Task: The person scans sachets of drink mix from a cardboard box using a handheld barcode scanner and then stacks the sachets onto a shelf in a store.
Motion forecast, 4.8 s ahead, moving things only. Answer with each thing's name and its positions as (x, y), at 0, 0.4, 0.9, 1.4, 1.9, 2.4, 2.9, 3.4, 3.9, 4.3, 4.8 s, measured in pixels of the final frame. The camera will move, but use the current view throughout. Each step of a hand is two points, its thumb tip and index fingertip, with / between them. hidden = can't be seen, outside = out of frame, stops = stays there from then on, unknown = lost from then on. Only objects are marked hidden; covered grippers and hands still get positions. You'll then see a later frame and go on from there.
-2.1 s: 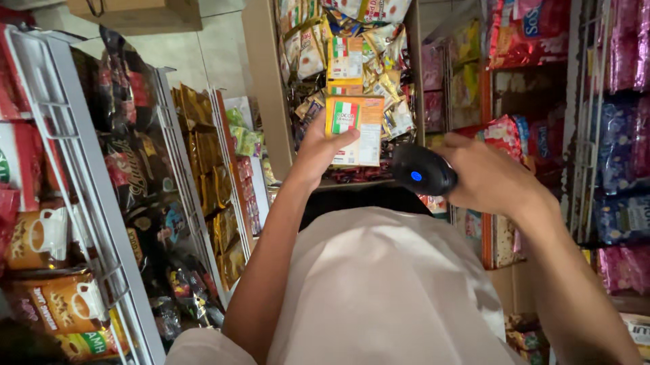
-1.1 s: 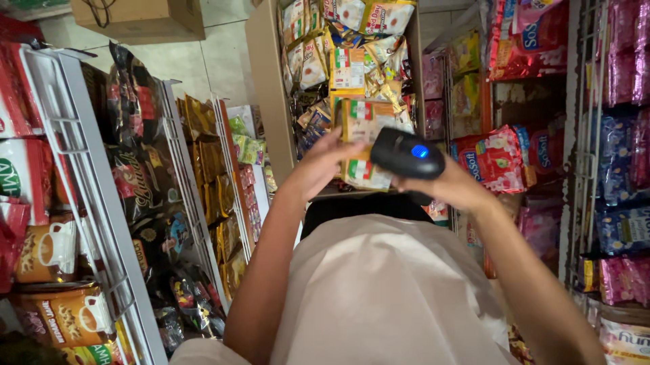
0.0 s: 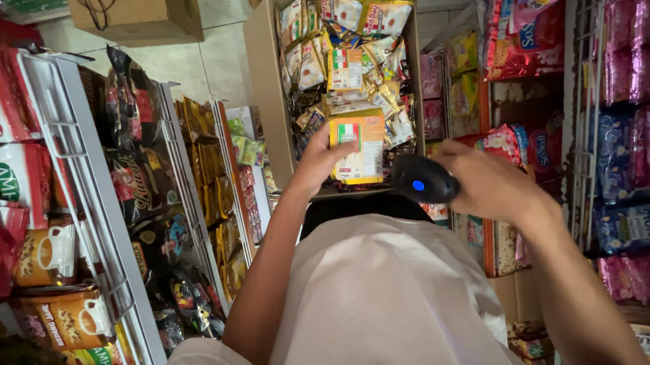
black handheld barcode scanner: (424, 179) (412, 125) (394, 134) (400, 134) stops
yellow Good Day cappuccino sachet strip: (356, 147) (343, 149) (334, 161) (350, 174) (332, 160) (378, 162) (347, 123) (345, 114) (307, 94) (296, 92) (329, 116)
left hand: (356, 146)/(353, 123) (340, 144)/(336, 126) (326, 156)/(326, 154) (341, 185)/(344, 173) (264, 120)/(302, 123) (367, 213)/(384, 141) (362, 150)/(360, 129) (356, 147)/(352, 127) (310, 91)/(305, 76) (286, 76)/(281, 62) (309, 91)/(307, 86)
right hand: (446, 198)/(426, 172) (410, 152)/(409, 151) (388, 153)/(402, 141) (356, 162)/(356, 133) (365, 184)/(362, 185) (410, 135)/(402, 141) (397, 107)/(389, 88) (364, 122)/(362, 106) (367, 189)/(365, 160) (372, 186)/(371, 169) (381, 154)/(382, 128)

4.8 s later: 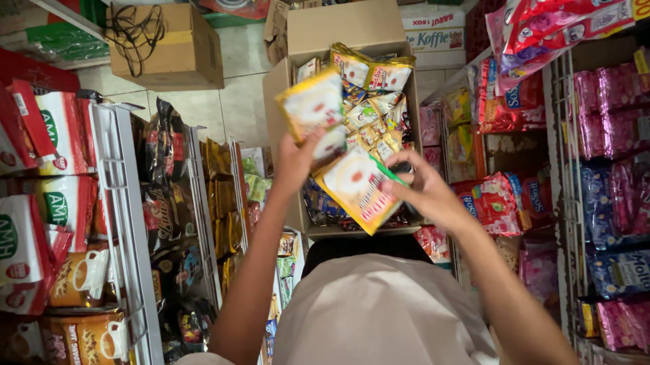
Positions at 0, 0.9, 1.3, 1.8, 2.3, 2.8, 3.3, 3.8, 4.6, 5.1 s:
yellow Good Day cappuccino sachet strip: (337, 154) (369, 160) (399, 166) (346, 135) (343, 158) (374, 163) (419, 177) (403, 177) (376, 192) (354, 186)
left hand: (320, 131)/(319, 127) (365, 172)/(366, 157) (398, 200)/(385, 165) (354, 136)/(345, 119) (320, 126)/(309, 115) (373, 173)/(374, 161) (418, 188)/(419, 150) (401, 204)/(358, 154) (372, 229)/(368, 205) (351, 208)/(334, 184)
right hand: (384, 189)/(385, 166) (390, 148)/(415, 113) (409, 163)/(402, 153) (371, 220)/(372, 198) (405, 215)/(406, 204) (383, 172)/(396, 142) (424, 170)/(408, 156) (416, 159)/(397, 149) (385, 154)/(376, 154) (364, 149)/(350, 150)

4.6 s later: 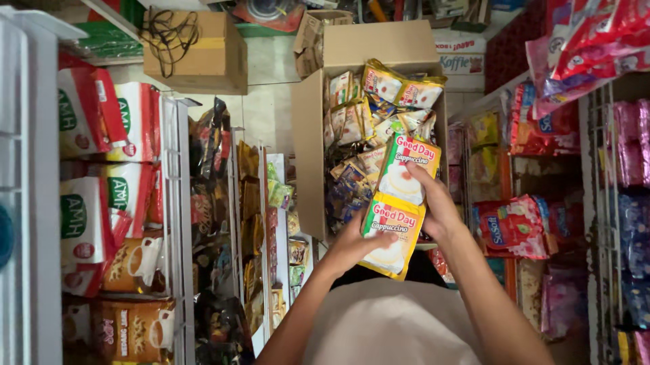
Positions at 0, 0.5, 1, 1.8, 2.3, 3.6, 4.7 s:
yellow Good Day cappuccino sachet strip: (400, 203) (380, 195) (356, 201) (56, 29) outside hidden hidden
left hand: (395, 238)/(391, 215) (377, 215)/(360, 191) (357, 211)/(336, 196) outside unknown
right hand: (413, 166)/(402, 166) (393, 160)/(377, 160) (364, 152)/(339, 159) (78, 20)/outside unknown

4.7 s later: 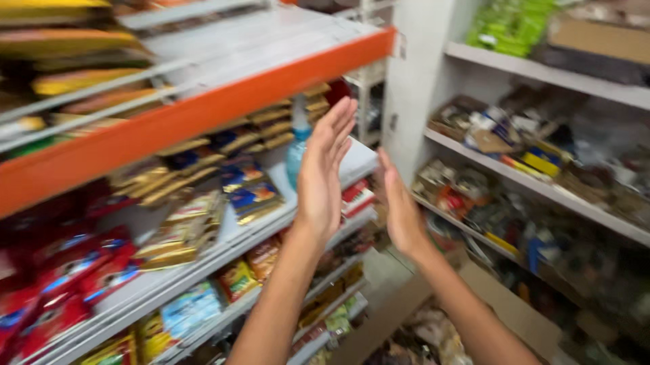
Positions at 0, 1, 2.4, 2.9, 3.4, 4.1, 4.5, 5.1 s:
yellow and tan Good Day sachet strip: hidden (473, 313) (473, 313) (477, 299) (467, 362) outside outside outside
left hand: (328, 131)/(350, 104) (463, 346)/(468, 348) (454, 330)/(445, 305) (462, 330)/(466, 323) outside outside outside outside
right hand: (394, 166)/(378, 146) (462, 339)/(461, 332) outside outside outside outside outside outside

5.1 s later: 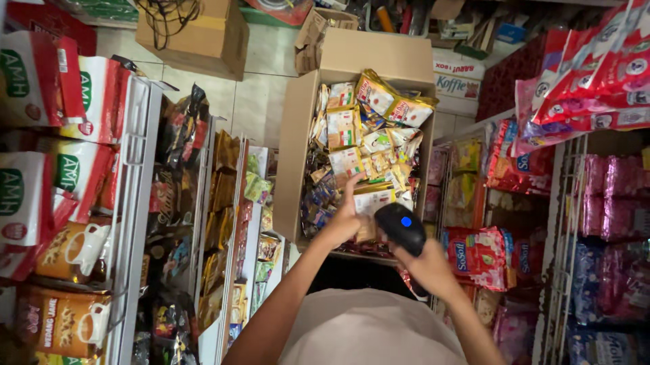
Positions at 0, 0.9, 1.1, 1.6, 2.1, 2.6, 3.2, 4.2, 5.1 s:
black handheld barcode scanner: (401, 228) (430, 197) (410, 197) (409, 196) (395, 230) (402, 220) (410, 194) (418, 193) (412, 199)
yellow and tan Good Day sachet strip: (373, 203) (383, 232) (390, 234) (372, 215) (366, 204) (363, 212) (370, 219) (372, 211) (369, 209)
left hand: (370, 219)/(365, 174) (373, 236)/(371, 195) (378, 244)/(380, 204) (354, 189)/(362, 185) (349, 182)/(364, 183) (350, 193)/(364, 192) (359, 215)/(361, 201) (364, 221)/(372, 204) (368, 210)/(368, 192)
right hand: (396, 250)/(396, 242) (410, 210)/(413, 203) (398, 202)/(392, 204) (388, 217)/(394, 203) (422, 245)/(407, 216) (411, 239)/(412, 217) (384, 213)/(393, 202) (413, 216)/(416, 199) (409, 219)/(414, 193)

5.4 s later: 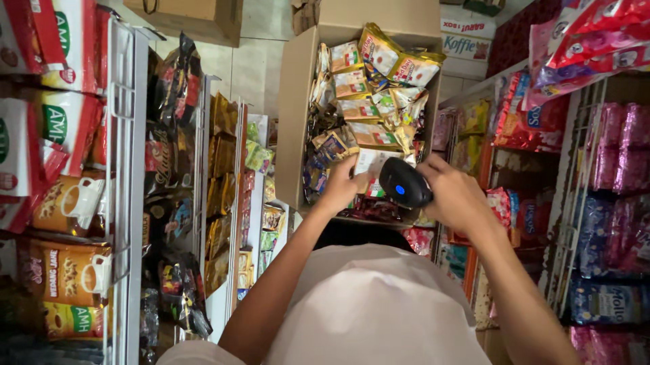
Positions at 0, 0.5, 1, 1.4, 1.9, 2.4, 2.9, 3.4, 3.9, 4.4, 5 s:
black handheld barcode scanner: (405, 184) (433, 140) (422, 141) (414, 171) (396, 185) (398, 188) (401, 191) (415, 137) (405, 146) (405, 136) (387, 142)
yellow and tan Good Day sachet strip: (374, 168) (377, 180) (382, 169) (370, 171) (360, 167) (367, 166) (367, 166) (376, 159) (364, 161) (367, 146) (362, 138)
left hand: (368, 174)/(373, 160) (381, 188)/(380, 171) (364, 172)/(368, 161) (362, 180)/(366, 153) (365, 171)/(368, 154) (359, 165)/(367, 153) (358, 170)/(366, 154) (357, 171)/(366, 171) (363, 148)/(365, 133) (368, 147)/(369, 118) (359, 146)/(365, 117)
right hand: (429, 205)/(419, 173) (416, 155)/(418, 142) (397, 167)/(402, 150) (420, 190)/(418, 166) (418, 202)/(408, 172) (419, 206)/(411, 175) (417, 211)/(414, 181) (394, 147)/(395, 143) (381, 167)/(388, 144) (413, 160)/(412, 136) (417, 163)/(399, 130)

